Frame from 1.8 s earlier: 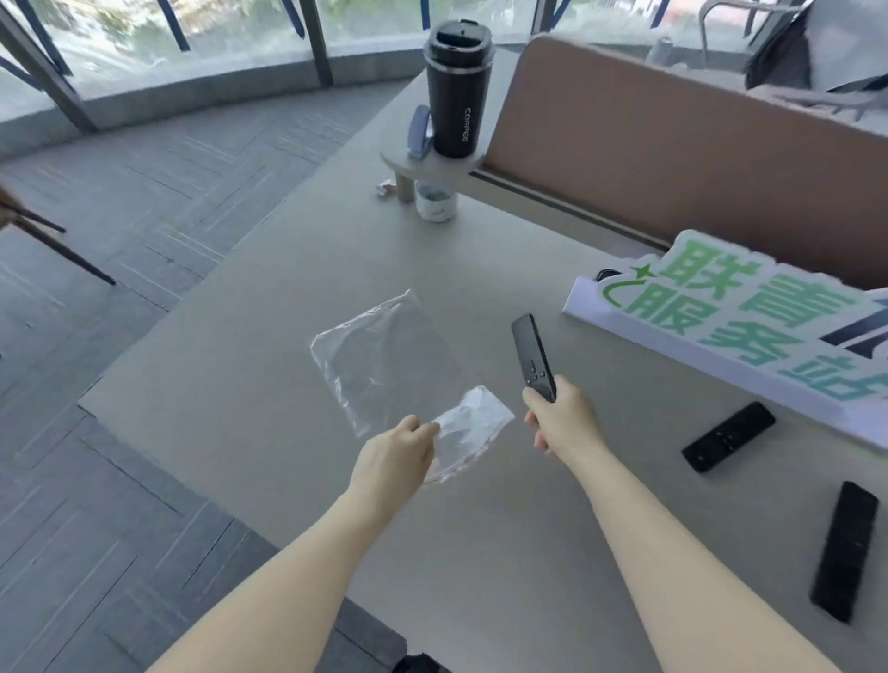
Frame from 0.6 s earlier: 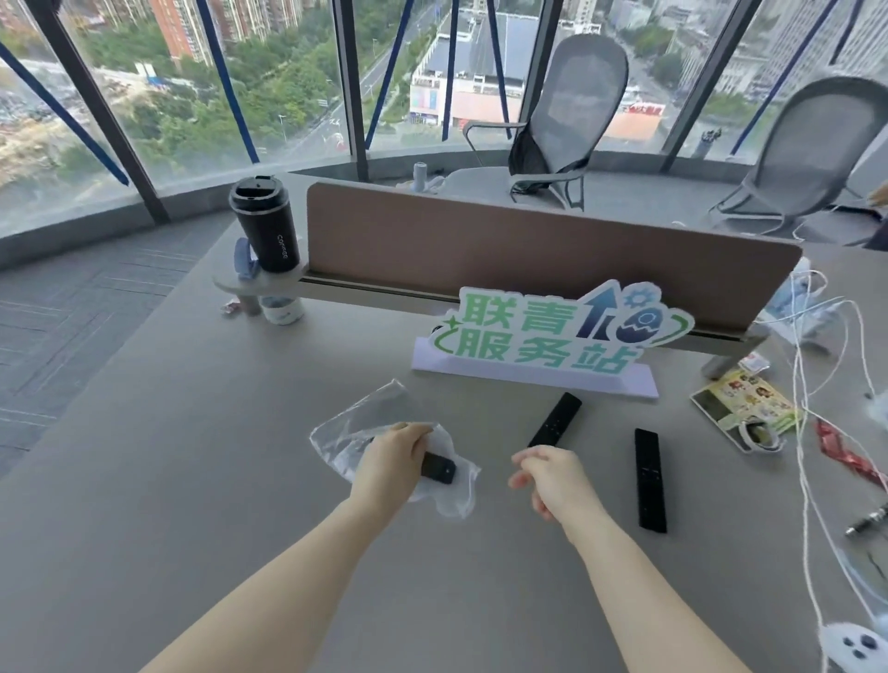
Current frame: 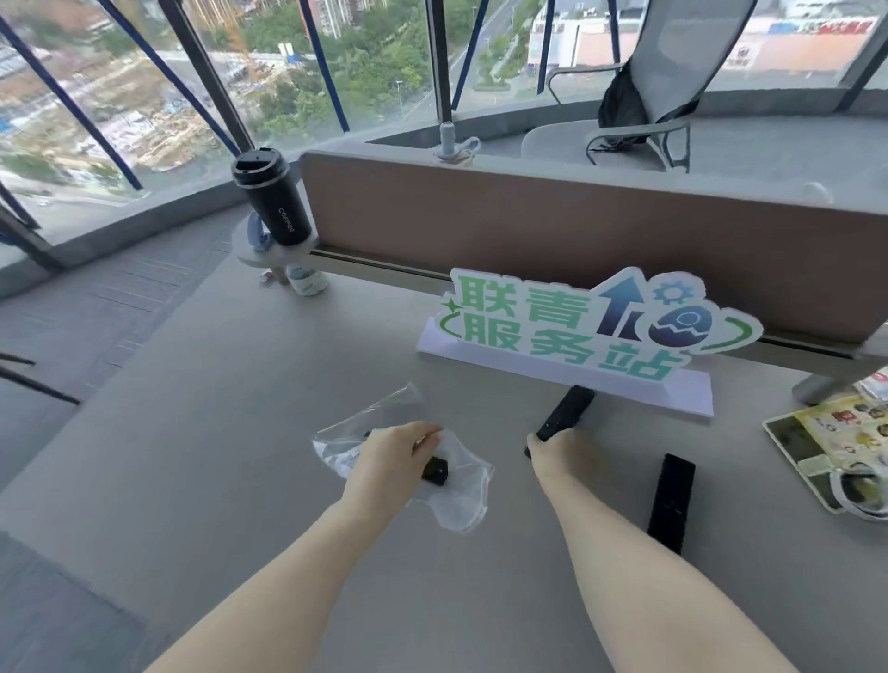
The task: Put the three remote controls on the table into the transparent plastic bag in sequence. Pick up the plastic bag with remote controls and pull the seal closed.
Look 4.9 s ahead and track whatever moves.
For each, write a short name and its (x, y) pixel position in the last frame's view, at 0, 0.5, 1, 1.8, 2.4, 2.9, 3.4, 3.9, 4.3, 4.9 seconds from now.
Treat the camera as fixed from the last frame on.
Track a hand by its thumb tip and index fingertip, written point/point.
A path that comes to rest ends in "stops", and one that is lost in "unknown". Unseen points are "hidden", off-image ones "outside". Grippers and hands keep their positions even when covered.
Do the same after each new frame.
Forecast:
transparent zip plastic bag: (400, 455) (405, 462) (410, 470) (475, 475) (469, 487) (476, 444) (530, 407) (466, 443) (505, 465) (480, 443)
black remote control: (561, 419) (575, 527) (474, 519) (474, 519) (474, 519) hidden hidden hidden hidden hidden
black remote control: (670, 505) (670, 505) (668, 512) (603, 533) (454, 468) hidden hidden hidden hidden hidden
left hand: (428, 433)/(445, 440) (469, 431)/(478, 434) (472, 455)/(482, 462) (551, 431)/(556, 440) (496, 443)/(503, 441) (386, 412)/(398, 409) (431, 337)/(431, 331) (472, 344)/(478, 349) (456, 349)/(464, 359) (475, 329)/(471, 326)
right hand: (531, 442)/(556, 454) (601, 535)/(600, 558) (646, 533)/(648, 550) (619, 547)/(623, 565) (555, 485)/(531, 472) (579, 379)/(542, 369) (687, 337)/(650, 323) (487, 355)/(487, 357) (464, 351)/(470, 372) (486, 334)/(491, 350)

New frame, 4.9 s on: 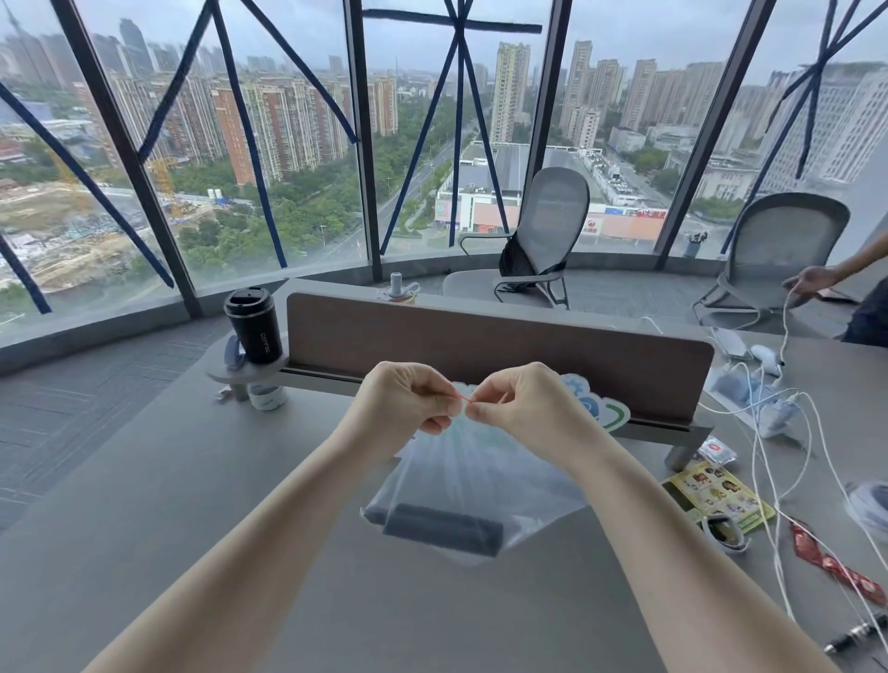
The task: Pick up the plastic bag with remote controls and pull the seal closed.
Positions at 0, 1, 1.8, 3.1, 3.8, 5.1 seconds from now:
transparent zip plastic bag: (465, 486) (471, 477) (437, 443) (436, 432) (438, 434) (259, 479)
left hand: (460, 404)/(458, 402) (449, 394)/(456, 397) (403, 360)/(406, 362) (379, 360)/(380, 361) (367, 368)/(371, 371) (186, 520)/(185, 518)
right hand: (467, 406)/(471, 416) (477, 399)/(483, 410) (522, 414)/(528, 423) (544, 394)/(540, 407) (535, 386)/(533, 396) (292, 525)/(288, 534)

